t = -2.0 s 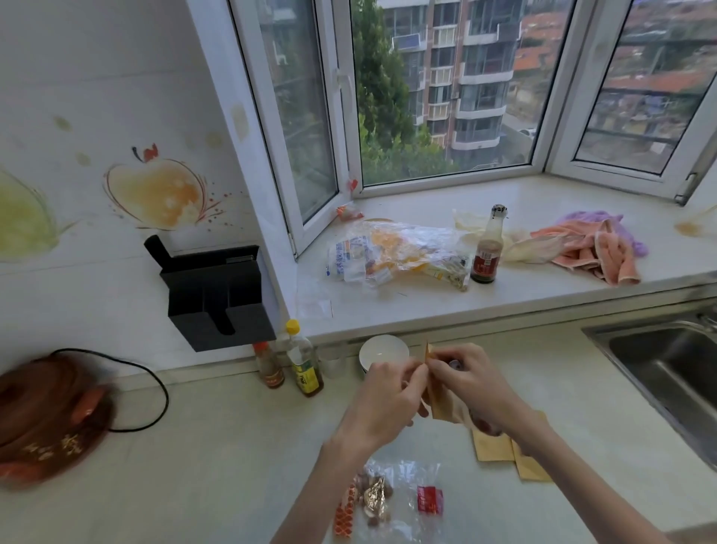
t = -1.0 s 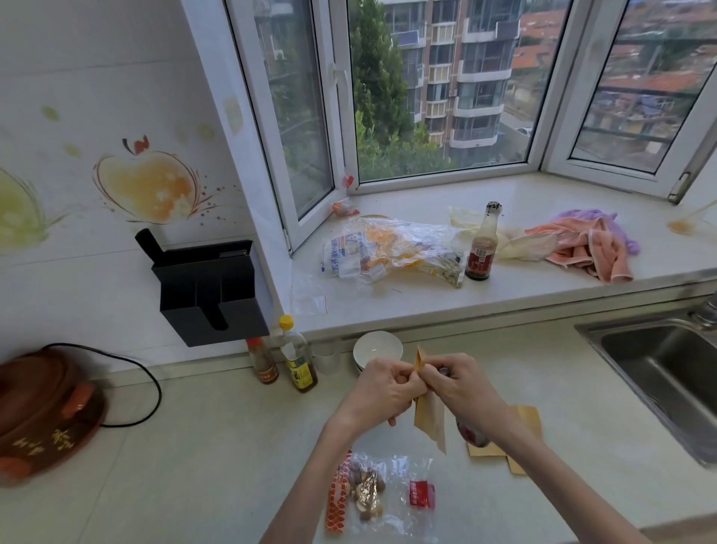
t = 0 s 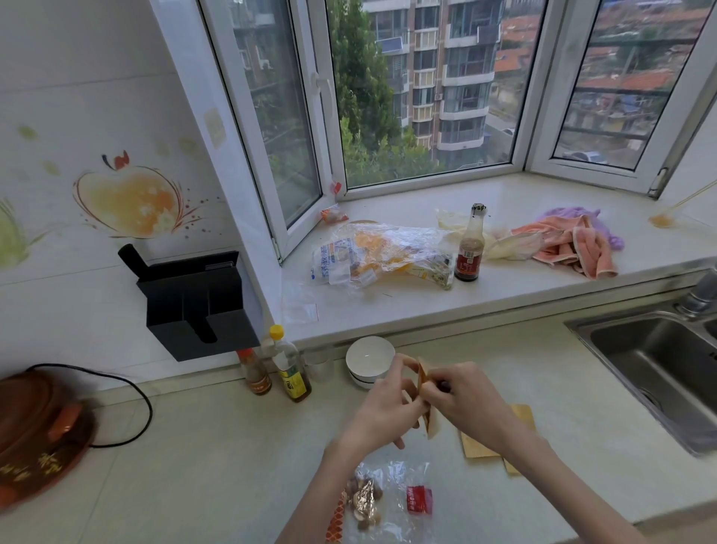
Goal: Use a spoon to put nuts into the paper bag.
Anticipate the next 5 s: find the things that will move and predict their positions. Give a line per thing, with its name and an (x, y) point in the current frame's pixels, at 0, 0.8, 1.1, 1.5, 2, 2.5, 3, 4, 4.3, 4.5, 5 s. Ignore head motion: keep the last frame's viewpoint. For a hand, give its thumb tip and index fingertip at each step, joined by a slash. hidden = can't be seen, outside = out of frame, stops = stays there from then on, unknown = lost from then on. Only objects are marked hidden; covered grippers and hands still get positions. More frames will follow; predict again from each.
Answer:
brown paper pouch: (426, 402) (423, 402) (428, 406) (416, 411) (364, 468) (337, 515) (337, 517) (339, 520) (341, 515) (336, 472) (344, 486)
white soup spoon with red pattern: (444, 386) (486, 434) (503, 452) (477, 442) (481, 476) (471, 481) (456, 478) (439, 506) (421, 487) (420, 438) (427, 470)
clear plastic nut bag with red label: (381, 502) (381, 502) (381, 502) (381, 502) (381, 502) (381, 502) (381, 502) (386, 502) (389, 487) (386, 444) (391, 465)
left hand: (432, 392)/(423, 374) (412, 397)/(434, 366) (434, 419)/(432, 374) (431, 422)/(416, 373) (378, 459)/(377, 442) (354, 495)/(350, 487) (350, 500)/(346, 496) (344, 508)/(342, 507) (349, 500)/(348, 499) (345, 466)/(341, 462) (354, 483)/(350, 476)
right hand: (424, 384)/(442, 405) (427, 383)/(442, 406) (428, 386)/(443, 409) (415, 385)/(427, 399) (451, 420)/(437, 430) (461, 448)/(453, 452) (467, 459)/(473, 470) (449, 484)/(448, 503) (440, 480)/(436, 495) (444, 437)/(430, 433) (449, 471)/(444, 484)

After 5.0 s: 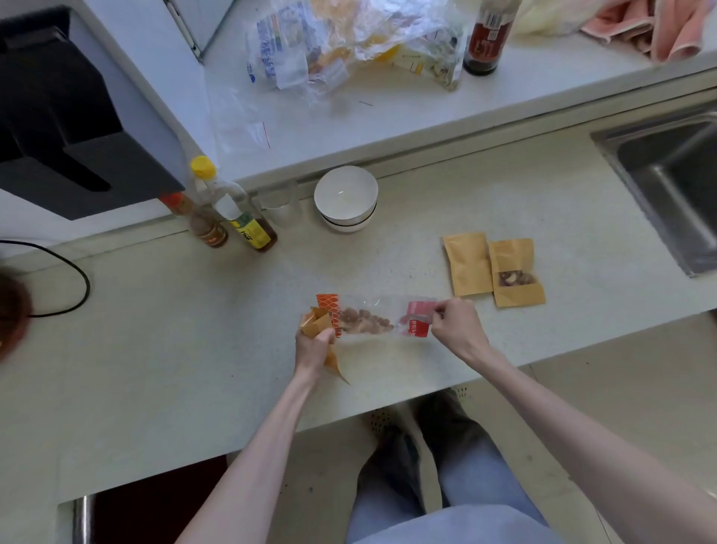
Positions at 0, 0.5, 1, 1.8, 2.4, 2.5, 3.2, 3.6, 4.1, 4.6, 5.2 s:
brown paper pouch: (324, 340) (327, 337) (324, 342) (322, 340) (327, 337) (328, 336) (376, 291) (395, 281) (413, 284) (416, 284) (373, 294)
white soup spoon with red pattern: (416, 319) (392, 323) (369, 325) (394, 320) (439, 325) (446, 326) (476, 293) (458, 276) (458, 277) (470, 272) (488, 330)
clear plastic nut bag with red label: (375, 315) (370, 315) (359, 319) (366, 315) (371, 316) (372, 315) (399, 331) stops
left hand: (335, 337)/(330, 329) (337, 333)/(333, 329) (333, 340)/(329, 335) (329, 334)/(324, 334) (333, 333)/(327, 330) (334, 330)/(328, 329) (379, 298)/(375, 272) (408, 287)/(394, 257) (431, 295)/(410, 258) (440, 295)/(415, 253) (391, 307)/(375, 271)
right hand: (439, 317)/(434, 331) (415, 316)/(406, 321) (389, 329)/(386, 337) (420, 314)/(413, 314) (461, 319)/(451, 322) (469, 321)/(460, 323) (506, 281)/(496, 289) (490, 253)/(484, 267) (496, 246)/(482, 263) (511, 229)/(498, 245) (515, 313)/(508, 328)

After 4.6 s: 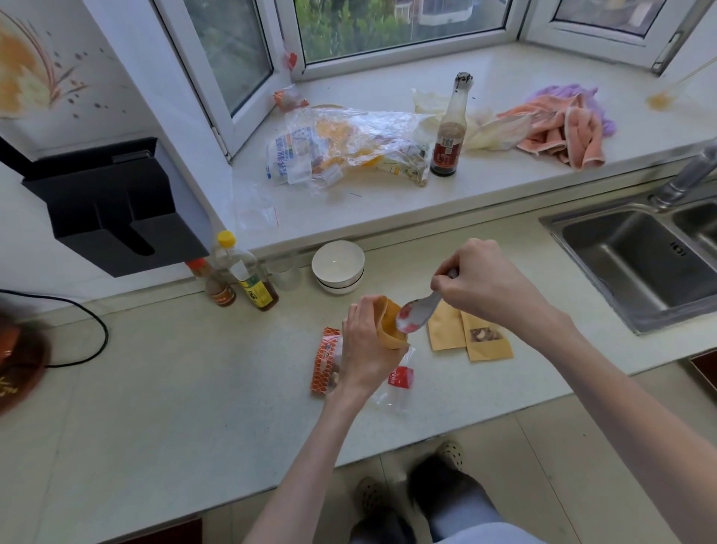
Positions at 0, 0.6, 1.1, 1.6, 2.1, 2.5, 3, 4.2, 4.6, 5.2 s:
brown paper pouch: (388, 326) (355, 339) (320, 382) (336, 391) (334, 381) (335, 379) (335, 378) (331, 378) stops
white soup spoon with red pattern: (421, 311) (453, 371) (433, 375) (410, 379) (415, 363) (404, 370) (383, 371) (389, 371) (400, 374) (428, 378)
clear plastic nut bag with red label: (379, 375) (379, 375) (379, 375) (383, 365) (382, 351) (380, 350) (368, 347) (373, 351) stops
left hand: (407, 337)/(385, 301) (371, 350)/(357, 320) (338, 374)/(324, 359) (353, 382)/(347, 373) (344, 379)/(342, 366) (346, 375)/(344, 359) (347, 374)/(346, 364) (340, 374)/(339, 369) stops
right hand: (446, 279)/(440, 291) (474, 356)/(469, 369) (457, 369)/(458, 376) (431, 372)/(428, 380) (437, 363)/(434, 375) (423, 368)/(427, 369) (403, 368)/(403, 373) (405, 370)/(399, 366) (423, 374)/(415, 373) (447, 378)/(438, 376)

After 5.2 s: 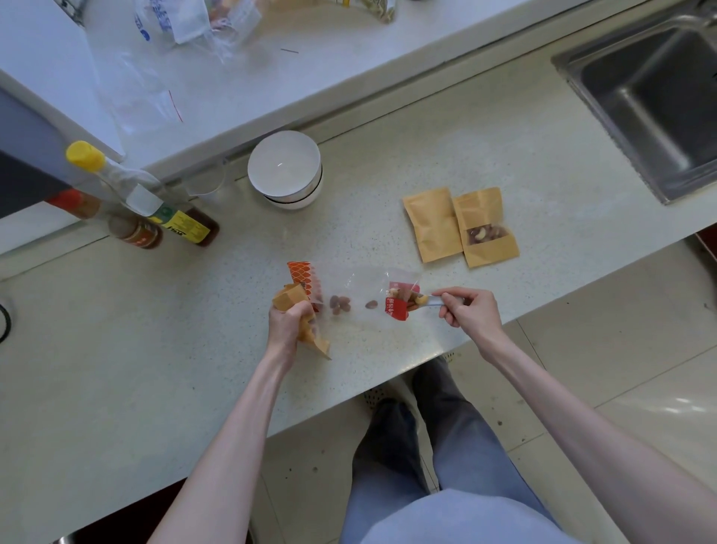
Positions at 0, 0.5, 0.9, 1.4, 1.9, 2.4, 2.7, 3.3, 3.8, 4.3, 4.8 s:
brown paper pouch: (301, 316) (280, 313) (285, 288) (318, 243) (334, 203) (344, 213) (345, 218) (353, 235) (324, 258) (297, 271) (282, 276)
white soup spoon with red pattern: (421, 301) (436, 292) (432, 269) (396, 223) (403, 187) (408, 193) (412, 199) (408, 223) (425, 200) (454, 231) (429, 243)
clear plastic nut bag with red label: (353, 292) (332, 283) (323, 288) stops
left hand: (312, 309)/(307, 310) (291, 304)/(287, 305) (311, 283)/(275, 261) (339, 249)/(309, 218) (378, 220)/(322, 176) (387, 231)/(328, 181) (390, 231)/(331, 182) (386, 247)/(334, 201) (372, 262)/(305, 222) (335, 277)/(295, 238) (317, 278)/(281, 244)
right hand: (444, 297)/(433, 296) (464, 291)/(453, 289) (466, 263)/(454, 265) (447, 193)/(428, 205) (456, 137)/(436, 157) (460, 131)/(439, 160) (462, 131)/(445, 163) (469, 151)/(445, 197) (492, 123)/(451, 156) (516, 181)/(482, 203) (482, 205)/(453, 219)

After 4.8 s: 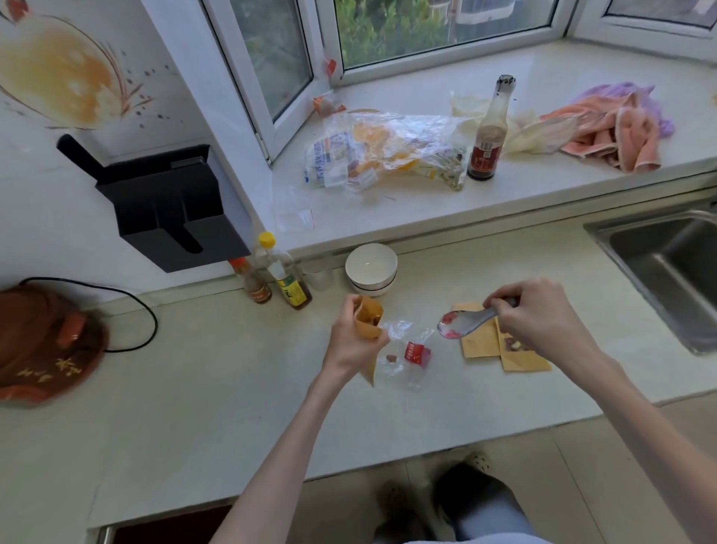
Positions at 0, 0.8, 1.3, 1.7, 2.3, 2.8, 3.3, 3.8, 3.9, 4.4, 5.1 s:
brown paper pouch: (367, 328) (336, 355) (349, 359) (357, 340) (360, 350) (362, 355) (359, 361) (355, 358) stops
white soup spoon with red pattern: (466, 321) (450, 356) (431, 348) (421, 313) (422, 347) (405, 356) (393, 356) (384, 360) (385, 360) (384, 357) (383, 351)
clear plastic nut bag with red label: (392, 351) (392, 351) (398, 339) (399, 309) (399, 329) (395, 337) (388, 342) stops
left hand: (389, 334)/(373, 307) (351, 342)/(336, 328) (365, 346)/(353, 338) (370, 336)/(362, 327) (372, 352)/(366, 336) (375, 354)/(368, 340) (369, 359)/(366, 350) (363, 356)/(361, 354) (363, 355)/(361, 352) (364, 357)/(362, 348) (360, 355)/(357, 353)
right hand: (500, 303)/(482, 309) (472, 350)/(472, 359) (447, 341)/(442, 346) (447, 307)/(436, 308) (444, 340)/(437, 350) (424, 355)/(427, 354) (415, 353)/(412, 358) (406, 361)/(397, 363) (405, 360)/(396, 359) (405, 357)/(398, 362) (405, 347)/(398, 346)

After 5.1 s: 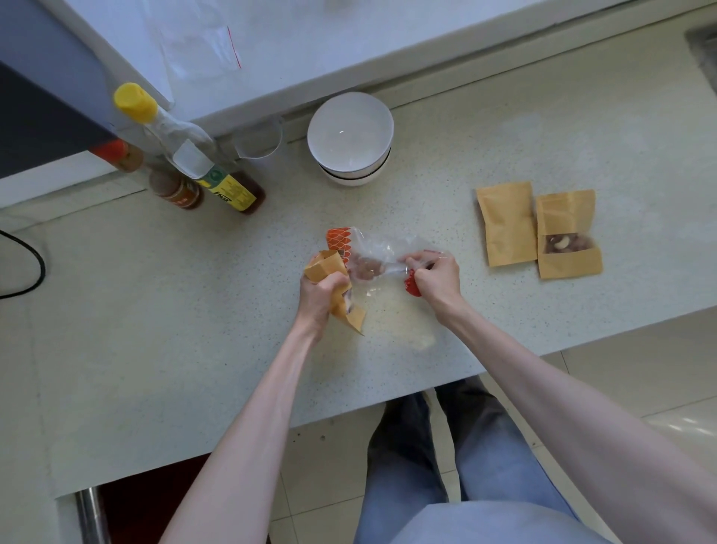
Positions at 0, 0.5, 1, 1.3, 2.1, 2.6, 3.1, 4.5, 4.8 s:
brown paper pouch: (335, 287) (315, 282) (319, 282) (349, 270) (425, 269) (359, 258) (318, 284) (327, 282) (340, 285)
white soup spoon with red pattern: (379, 268) (407, 261) (487, 257) (505, 248) (530, 305) (472, 289) (520, 257) (430, 262) (440, 266)
clear plastic nut bag with red label: (379, 260) (372, 255) (383, 262) (383, 262) (383, 262) (383, 262) (383, 262) (401, 251) (408, 252)
left hand: (346, 281)/(342, 279) (327, 273)/(320, 270) (340, 270)/(316, 264) (376, 275)/(345, 245) (441, 288)/(428, 247) (390, 272)/(359, 229) (349, 291)/(319, 258) (344, 267)/(323, 246) (359, 280)/(346, 261)
right hand: (409, 260)/(398, 260) (439, 256)/(431, 255) (524, 261)/(510, 258) (555, 250)/(539, 248) (640, 241)/(596, 286) (627, 189)/(533, 212) (624, 213)/(575, 217) (472, 254)/(458, 253) (481, 262)/(463, 273)

